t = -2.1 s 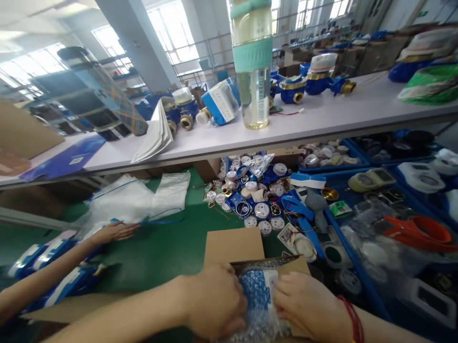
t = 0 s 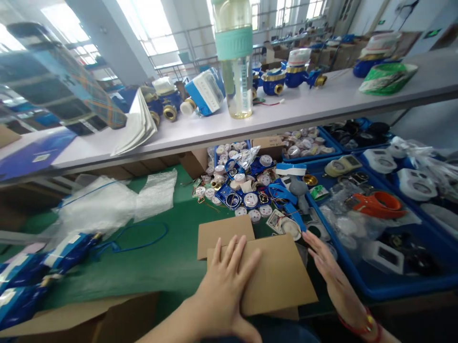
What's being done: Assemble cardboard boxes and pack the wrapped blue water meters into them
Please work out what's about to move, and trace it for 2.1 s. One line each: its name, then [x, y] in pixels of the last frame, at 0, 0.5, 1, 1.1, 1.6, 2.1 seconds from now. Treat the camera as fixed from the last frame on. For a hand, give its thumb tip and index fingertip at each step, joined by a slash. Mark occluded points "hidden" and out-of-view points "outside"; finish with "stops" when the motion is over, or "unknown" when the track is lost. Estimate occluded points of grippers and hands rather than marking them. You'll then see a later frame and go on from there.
small brown cardboard box: [265, 274] [208, 254] [207, 211] [199, 222] [173, 296] [176, 297]
small brown cardboard box: [225, 233] [225, 233] [225, 233] [225, 233] [215, 306] [214, 309]
small brown cardboard box: hidden [257, 314] [247, 309] [245, 307] [233, 294] [228, 314]
left hand: [254, 317]/[255, 245] [203, 279]/[224, 231] [204, 228]/[212, 201] [198, 239]/[204, 210] [184, 301]/[167, 280] [165, 280]/[164, 266]
right hand: [310, 258]/[305, 237] [298, 331]/[288, 324] unknown

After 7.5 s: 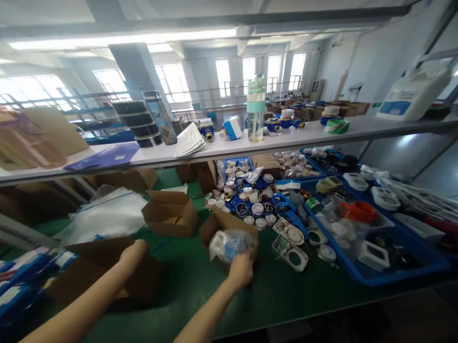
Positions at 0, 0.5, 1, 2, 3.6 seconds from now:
small brown cardboard box: hidden [247, 272] [254, 287] [247, 273] [237, 232]
bubble-wrapped blue water meter: hidden [239, 261] [241, 273] [240, 263] hidden

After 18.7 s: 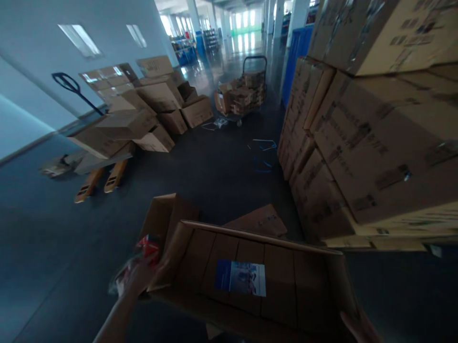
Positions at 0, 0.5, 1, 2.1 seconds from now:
large cardboard shipping carton: [250, 281] [248, 283] [241, 281] [246, 275]
red tape dispenser: [136, 264] [174, 251] [177, 246] [201, 194]
left hand: [161, 263]/[156, 256] [186, 264]/[193, 256] [179, 259]/[190, 254] [222, 209]/[217, 209]

